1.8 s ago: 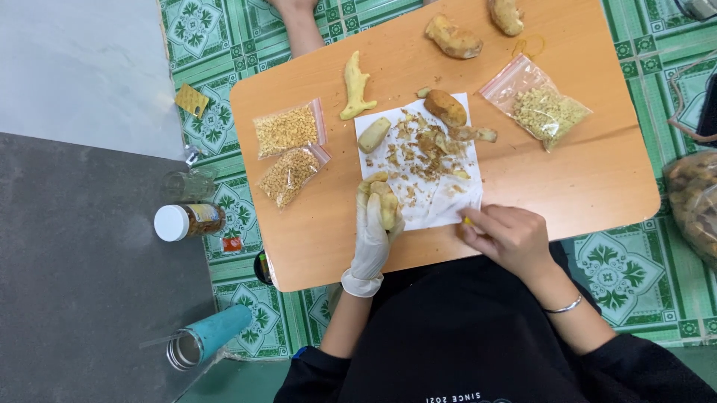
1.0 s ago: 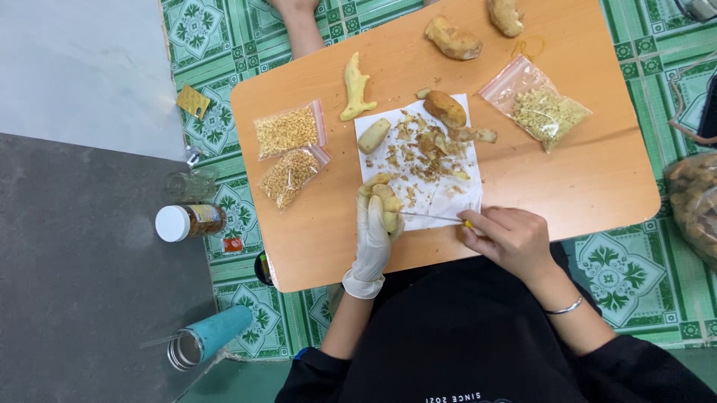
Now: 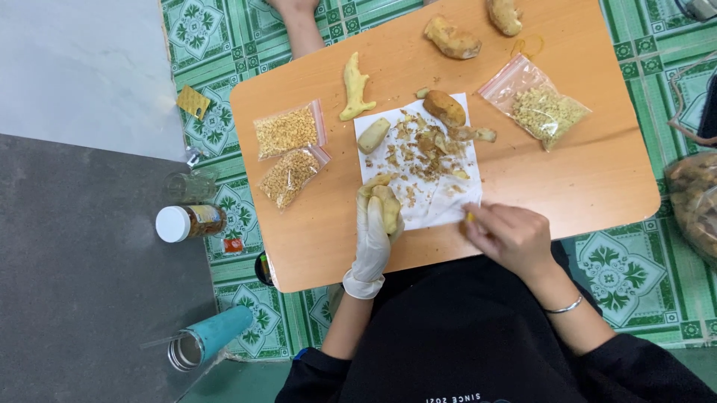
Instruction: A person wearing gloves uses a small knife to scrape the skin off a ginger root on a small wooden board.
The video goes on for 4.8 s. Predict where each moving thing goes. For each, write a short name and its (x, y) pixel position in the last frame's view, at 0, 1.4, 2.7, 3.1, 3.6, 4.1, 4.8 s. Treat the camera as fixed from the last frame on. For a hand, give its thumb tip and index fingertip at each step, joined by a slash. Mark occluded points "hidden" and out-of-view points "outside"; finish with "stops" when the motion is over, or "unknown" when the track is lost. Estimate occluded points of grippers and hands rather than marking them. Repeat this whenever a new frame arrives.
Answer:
small knife with yellow handle: (459, 214) (450, 228) (453, 226) (454, 220) (452, 226) (455, 222) (450, 225)
left hand: (373, 194)/(387, 178) (382, 200)/(394, 181) (393, 205)/(388, 188) (379, 196)/(390, 178) (365, 187)/(388, 182) stops

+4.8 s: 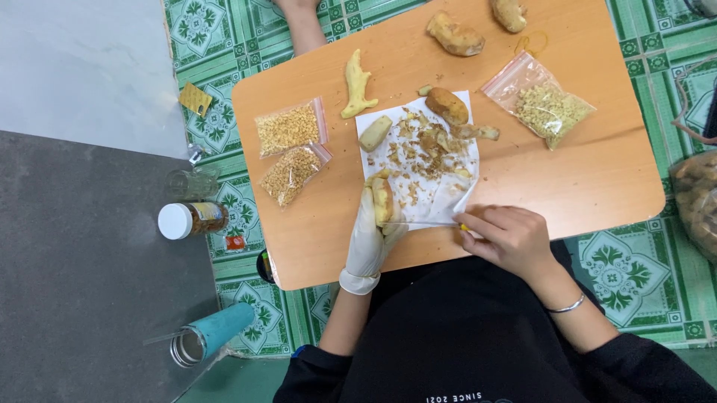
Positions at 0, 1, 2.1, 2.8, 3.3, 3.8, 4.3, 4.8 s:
partly peeled ginger root: (382, 197) (386, 200) (385, 203) (388, 202) (393, 204) stops
small knife with yellow handle: (450, 225) (452, 225) (454, 219) (457, 222) (461, 218) (463, 211) (466, 210) (460, 214)
left hand: (361, 183)/(389, 187) (362, 176)/(386, 212) (368, 189)/(393, 182) (388, 197)/(398, 182) (381, 192)/(401, 173) (375, 195)/(397, 178) (376, 199)/(392, 179) (379, 196)/(402, 179)
right hand: (461, 224)/(463, 217) (463, 224)/(465, 217) (463, 225)/(466, 217) (466, 221)/(470, 214) (469, 219)/(473, 211) stops

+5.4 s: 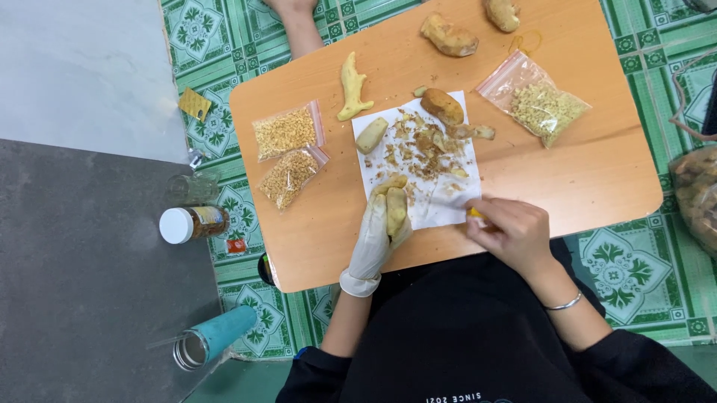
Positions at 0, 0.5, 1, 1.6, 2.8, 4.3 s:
small knife with yellow handle: (462, 208) (477, 193) (465, 203) (517, 207) (547, 199) (477, 200)
left hand: (378, 197)/(399, 187) (378, 194)/(400, 176) (374, 195)/(401, 174) (374, 190)/(404, 176) (375, 190)/(403, 176) (364, 185)/(397, 169)
right hand: (468, 213)/(470, 204) (479, 203)/(496, 178) (468, 212)/(470, 202) (534, 218)/(541, 219) (572, 226)/(575, 205) (484, 210)/(481, 195)

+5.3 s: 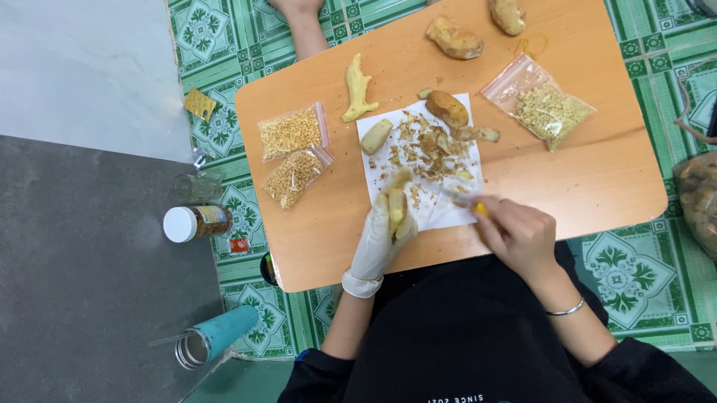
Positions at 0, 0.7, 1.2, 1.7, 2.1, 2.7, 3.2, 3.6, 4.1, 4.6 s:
small knife with yellow handle: (466, 201) (464, 209) (455, 220) (454, 221) (453, 204) (459, 210) (457, 219) (454, 225) (469, 207) (462, 222)
left hand: (378, 193)/(412, 177) (372, 194)/(410, 179) (381, 186)/(398, 203) (382, 195)/(404, 198) (379, 196)/(401, 199) (392, 191)/(402, 211) (374, 187)/(398, 200) (402, 203)/(412, 193) (388, 188)/(383, 185) (376, 190)/(408, 184)
right hand: (474, 214)/(474, 201) (472, 218)/(472, 206) (465, 224)/(464, 212) (465, 226)/(465, 214) (467, 220)/(468, 207) (467, 222)/(469, 211) (468, 225)/(470, 215) (468, 230)/(469, 220) (477, 221)/(480, 210) (476, 228)/(479, 217)

